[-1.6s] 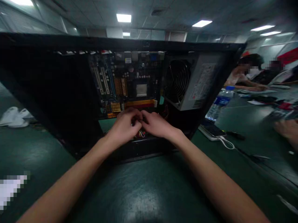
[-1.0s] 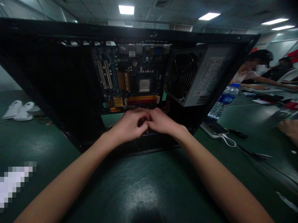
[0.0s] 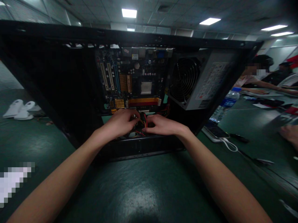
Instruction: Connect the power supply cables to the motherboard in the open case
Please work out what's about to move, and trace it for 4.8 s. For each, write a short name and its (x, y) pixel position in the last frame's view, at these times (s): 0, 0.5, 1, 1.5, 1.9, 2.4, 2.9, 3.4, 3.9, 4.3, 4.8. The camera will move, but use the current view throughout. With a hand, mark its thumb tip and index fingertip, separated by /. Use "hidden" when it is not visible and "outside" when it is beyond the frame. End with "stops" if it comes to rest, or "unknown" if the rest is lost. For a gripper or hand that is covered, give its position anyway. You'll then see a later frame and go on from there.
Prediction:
multicolored power cable bundle with black connector: (143, 121) (144, 128) (138, 129) (140, 134) (144, 115) (145, 108) (150, 115) (142, 116) (146, 121) (146, 124) (152, 129)
left hand: (138, 119)/(140, 121) (145, 134)/(139, 135) (127, 145)/(139, 136) (136, 150)/(140, 145) (143, 117)/(143, 112) (144, 102)/(143, 101) (150, 118)/(147, 104) (139, 122)/(148, 105) (144, 120)/(145, 92) (145, 126)/(148, 101) (146, 127)/(149, 102)
right hand: (143, 130)/(143, 131) (146, 130)/(151, 135) (142, 129)/(144, 135) (144, 133)/(147, 139) (137, 113)/(137, 126) (139, 112)/(138, 115) (135, 122)/(143, 122) (137, 121)/(137, 120) (139, 111)/(143, 115) (142, 109)/(142, 116) (147, 119)/(140, 111)

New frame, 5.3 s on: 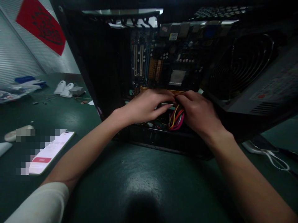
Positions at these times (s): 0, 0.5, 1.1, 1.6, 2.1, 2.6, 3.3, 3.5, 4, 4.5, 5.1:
multicolored power cable bundle with black connector: (176, 115) (171, 117) (165, 116) stops
left hand: (171, 108)/(178, 105) (174, 114)/(163, 123) (164, 110)/(156, 119) (164, 112)/(157, 120) (164, 111)/(156, 119) (161, 111)/(154, 118) (162, 108)/(154, 114) (162, 108)/(154, 114) (162, 109)/(155, 116) (164, 108)/(158, 114) (163, 109)/(157, 113)
right hand: (179, 104)/(174, 102) (179, 110)/(176, 109) (173, 111)/(173, 110) stops

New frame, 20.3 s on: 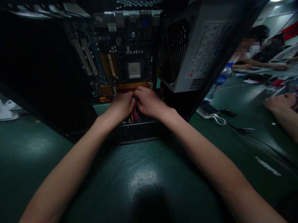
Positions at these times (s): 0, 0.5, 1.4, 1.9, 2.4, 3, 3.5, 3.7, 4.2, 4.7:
multicolored power cable bundle with black connector: (135, 113) (136, 114) (136, 113) (129, 110) (133, 108) (126, 84) (135, 63) (131, 63) (140, 53) (141, 66)
left hand: (134, 100)/(135, 100) (133, 104)/(137, 101) (137, 112)/(139, 107) (131, 121)/(131, 110) (128, 106)/(123, 102) (118, 67)/(109, 48) unknown
right hand: (138, 99)/(133, 100) (135, 104)/(131, 105) (137, 103)/(131, 109) (130, 114)/(131, 116) (127, 102)/(138, 115) (119, 109)/(120, 98) (124, 73)/(137, 78) (122, 74)/(130, 81) (131, 62)/(126, 67) (129, 63)/(136, 90)

